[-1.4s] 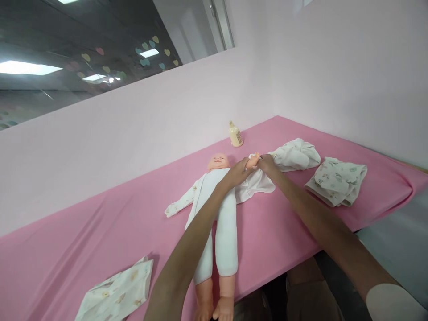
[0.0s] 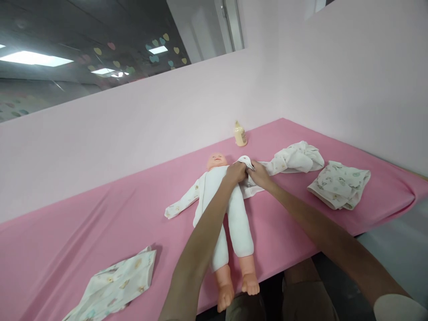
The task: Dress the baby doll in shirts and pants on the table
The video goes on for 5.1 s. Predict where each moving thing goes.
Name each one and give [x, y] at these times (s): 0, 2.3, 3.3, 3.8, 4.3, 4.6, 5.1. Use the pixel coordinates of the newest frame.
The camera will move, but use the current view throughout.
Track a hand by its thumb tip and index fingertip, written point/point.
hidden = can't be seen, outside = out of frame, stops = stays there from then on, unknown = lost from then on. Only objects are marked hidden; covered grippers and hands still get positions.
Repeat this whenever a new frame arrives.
baby doll with white cloth body: [224, 198] [220, 209] stops
white printed long-sleeved baby shirt: [231, 178] [221, 186] stops
left hand: [244, 173]/[244, 173] [207, 176]/[207, 179] [208, 173]/[211, 169] [208, 174]/[214, 173] [209, 175]/[215, 176] stops
right hand: [250, 169]/[247, 170] [223, 167]/[223, 167] [219, 167]/[217, 171] [217, 167]/[215, 169] [214, 168]/[211, 170] [213, 169]/[210, 171] [213, 173]/[209, 176]

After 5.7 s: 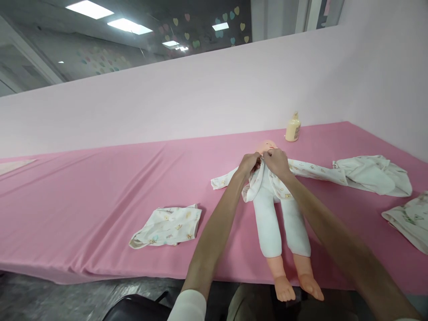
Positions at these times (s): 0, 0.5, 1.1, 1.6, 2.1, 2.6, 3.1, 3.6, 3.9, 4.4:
left hand: [261, 158]/[260, 162] [261, 160]/[257, 163] [263, 161]/[259, 163] [259, 165]/[260, 167] [259, 156]/[264, 157] [263, 158]/[266, 161] [266, 159]/[267, 162] [268, 160]/[269, 163] [266, 161]/[270, 164] [267, 161]/[259, 164]
right hand: [266, 154]/[266, 163] [270, 156]/[267, 160] [268, 160]/[270, 164] [278, 162]/[279, 162] [280, 157]/[279, 158] [279, 162]/[283, 160] [279, 162]/[281, 159] [277, 159]/[276, 163] [277, 159]/[276, 164] [278, 160]/[279, 163]

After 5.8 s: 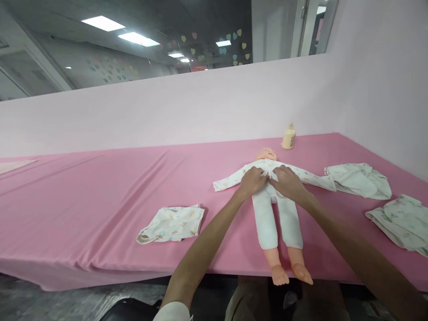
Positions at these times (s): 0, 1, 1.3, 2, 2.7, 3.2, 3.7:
right hand: [272, 177]/[275, 178] [279, 181]/[273, 180] [278, 181]/[271, 178] [275, 181]/[269, 179] [273, 185]/[266, 187] [271, 184]/[266, 180] [270, 183]/[266, 180]

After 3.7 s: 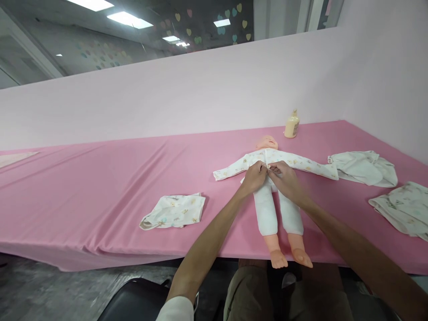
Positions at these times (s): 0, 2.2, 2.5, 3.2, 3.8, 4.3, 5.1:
left hand: [264, 166]/[265, 172] [265, 170]/[263, 176] [267, 174]/[266, 175] [250, 161]/[253, 164] [255, 148]/[255, 151] [251, 156]/[251, 156] [248, 161]/[253, 159]

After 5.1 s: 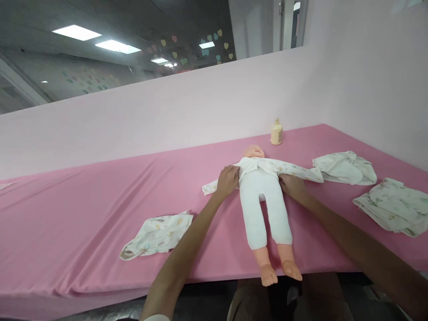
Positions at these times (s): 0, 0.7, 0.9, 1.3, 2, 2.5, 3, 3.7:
white printed long-sleeved baby shirt: [258, 167] [257, 170] [258, 170] [260, 188] [260, 188] [260, 188] hidden hidden
white printed baby pants: [158, 235] [161, 236] [161, 236] [213, 227] [241, 235] [252, 197] [248, 179] [272, 199]
left hand: [235, 173]/[240, 170] [173, 244]/[174, 237] [171, 242]/[174, 239] [196, 226]/[198, 209] [205, 213]/[195, 194] [226, 165]/[224, 163] [191, 121]/[189, 125] [238, 148]/[248, 143]
right hand: [280, 180]/[281, 186] [282, 179]/[278, 176] [284, 179]/[280, 176] [237, 249]/[236, 223] [259, 202]/[266, 202] [277, 155]/[284, 153] [313, 106]/[333, 105] [309, 134]/[306, 132]

